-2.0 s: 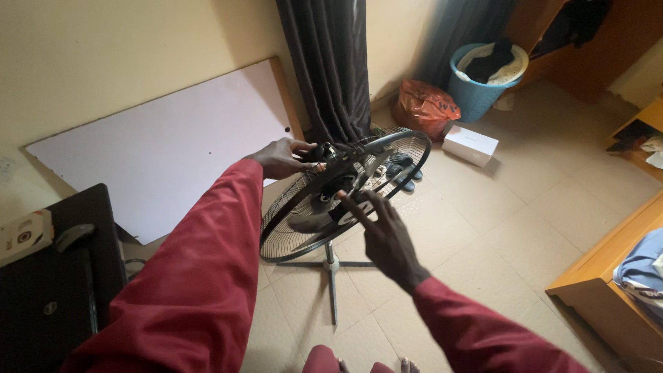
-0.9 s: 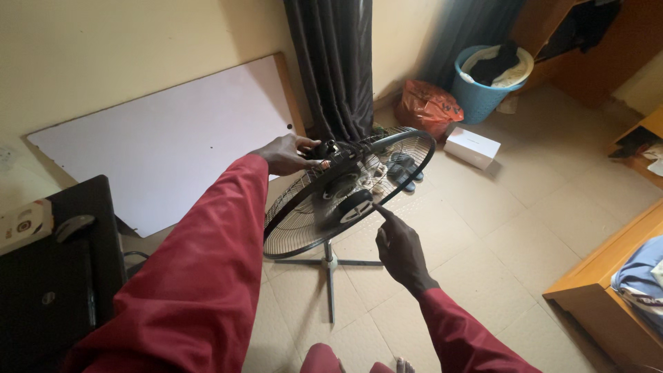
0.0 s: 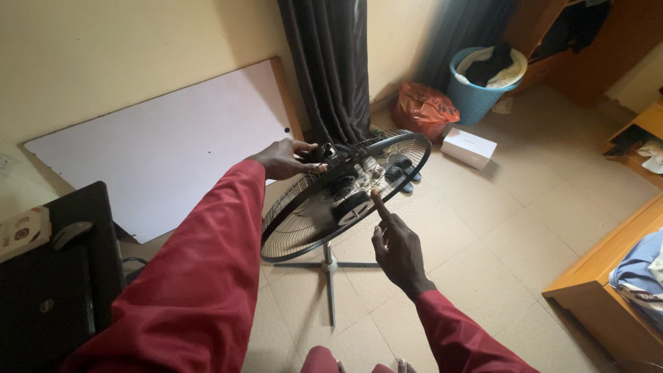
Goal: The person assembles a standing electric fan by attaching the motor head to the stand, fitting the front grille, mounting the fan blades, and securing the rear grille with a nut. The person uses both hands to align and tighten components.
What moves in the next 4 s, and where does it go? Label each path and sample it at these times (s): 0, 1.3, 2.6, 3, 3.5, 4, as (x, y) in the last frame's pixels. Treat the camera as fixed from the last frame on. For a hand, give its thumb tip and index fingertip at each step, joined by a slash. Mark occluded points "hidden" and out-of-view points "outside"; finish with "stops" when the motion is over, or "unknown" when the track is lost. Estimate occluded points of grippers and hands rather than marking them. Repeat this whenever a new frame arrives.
black fan blade rotor: (351, 206) (345, 204) (382, 214) stops
left hand: (324, 170)/(315, 148) (321, 170)/(313, 147) (355, 182)/(351, 167) (561, 365)/(565, 350) outside outside
right hand: (377, 230)/(379, 192) (338, 244)/(353, 195) (408, 261)/(408, 246) outside/(543, 361) outside outside

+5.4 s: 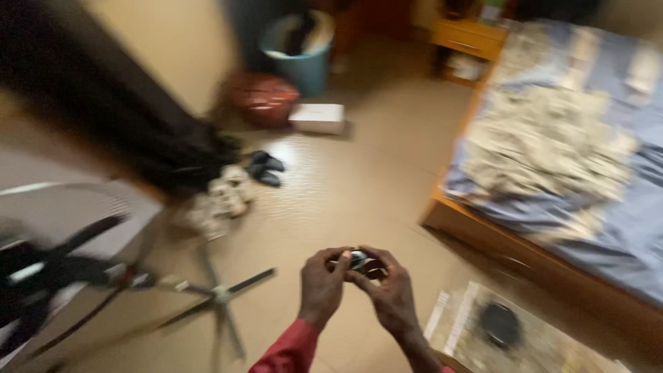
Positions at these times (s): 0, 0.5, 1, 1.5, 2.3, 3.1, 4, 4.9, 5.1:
small black blade nut: (358, 260) (186, 270) (163, 279) (164, 276) (161, 268) (165, 266) (159, 263) (172, 263) (183, 260)
left hand: (347, 252)/(349, 249) (126, 284)/(131, 275) outside (82, 240)/(80, 230) (89, 241)/(91, 231) stops
right hand: (348, 275)/(358, 248) (167, 285)/(176, 258) (136, 293)/(148, 269) (138, 290)/(154, 278) (139, 274)/(150, 269) (142, 279)/(159, 266) (138, 277)/(155, 264) (162, 265)/(162, 264) (186, 262)/(180, 261)

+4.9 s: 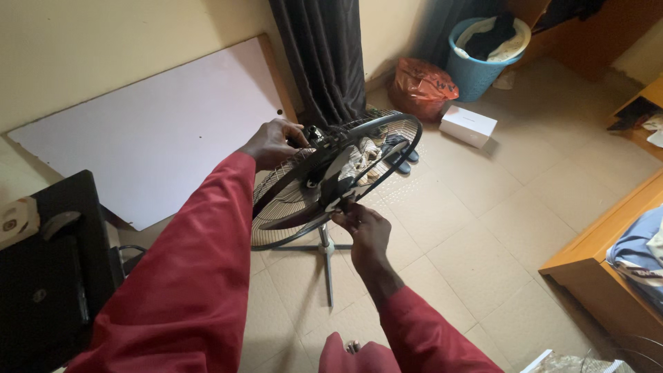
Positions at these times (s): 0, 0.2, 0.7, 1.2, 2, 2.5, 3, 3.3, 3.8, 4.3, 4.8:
right hand: (353, 206)/(345, 204) (362, 211)/(352, 207) (362, 206)/(353, 203) (349, 210)/(354, 200) (354, 204)/(353, 199) (349, 213)/(353, 204) (366, 204)/(365, 196) (375, 204)/(382, 190) (387, 202)/(381, 194) (388, 201)/(377, 192) (384, 203)/(373, 200)

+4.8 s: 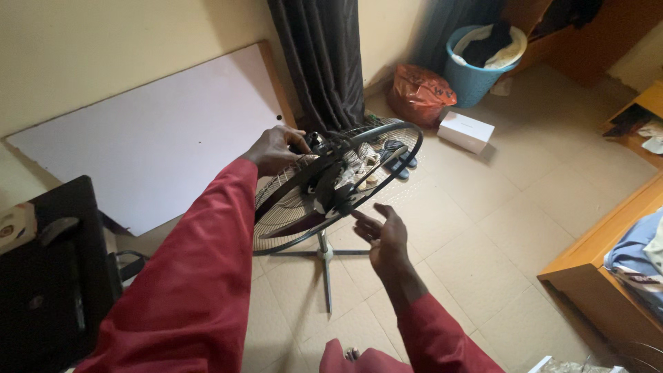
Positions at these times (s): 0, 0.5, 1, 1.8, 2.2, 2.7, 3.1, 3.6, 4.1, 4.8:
left hand: (311, 165)/(308, 156) (311, 163)/(308, 156) (312, 164)/(308, 157) (314, 165)/(310, 158) (312, 165)/(308, 159) (315, 164)/(311, 157) (317, 162)/(311, 157) (315, 163)/(311, 154) (313, 160)/(310, 154) (341, 218)/(330, 197)
right hand: (385, 208)/(373, 205) (389, 206)/(379, 197) (357, 206)/(342, 212) (371, 208)/(360, 211) (350, 208)/(347, 219) (360, 206)/(345, 220) (347, 215)/(360, 207) (349, 207)/(349, 214) (351, 201)/(338, 217) (353, 198)/(341, 211)

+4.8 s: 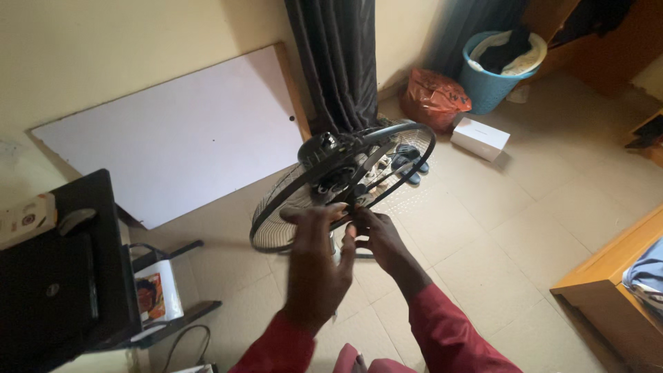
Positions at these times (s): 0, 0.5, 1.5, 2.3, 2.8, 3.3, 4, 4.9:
left hand: (351, 227)/(341, 205) (349, 201)/(345, 187) (352, 203)/(347, 200) (347, 211)/(349, 192) (355, 216)/(350, 188) (355, 222)/(348, 193) (355, 218)/(349, 193) (310, 135)/(318, 131)
right hand: (363, 205)/(350, 218) (364, 206)/(346, 224) (346, 221)/(355, 216) (370, 211)/(353, 216) (367, 209)/(357, 221) (366, 212)/(354, 224) (368, 211)/(356, 228) (371, 219)/(356, 185)

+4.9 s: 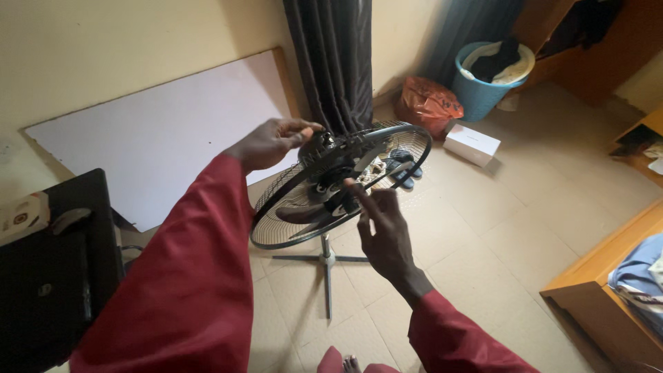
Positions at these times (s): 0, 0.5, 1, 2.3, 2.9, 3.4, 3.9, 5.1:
left hand: (308, 133)/(315, 130) (316, 151)/(315, 156) (315, 151)/(317, 155) (314, 150)/(317, 155) (314, 152)/(314, 155) (296, 149)/(298, 148) (286, 192)/(290, 161) (281, 187)/(280, 152)
right hand: (363, 214)/(350, 180) (388, 228)/(388, 213) (368, 226)/(376, 186) (369, 226)/(372, 180) (390, 229)/(385, 199) (367, 227)/(371, 186) (360, 220)/(365, 175) (352, 238)/(355, 188)

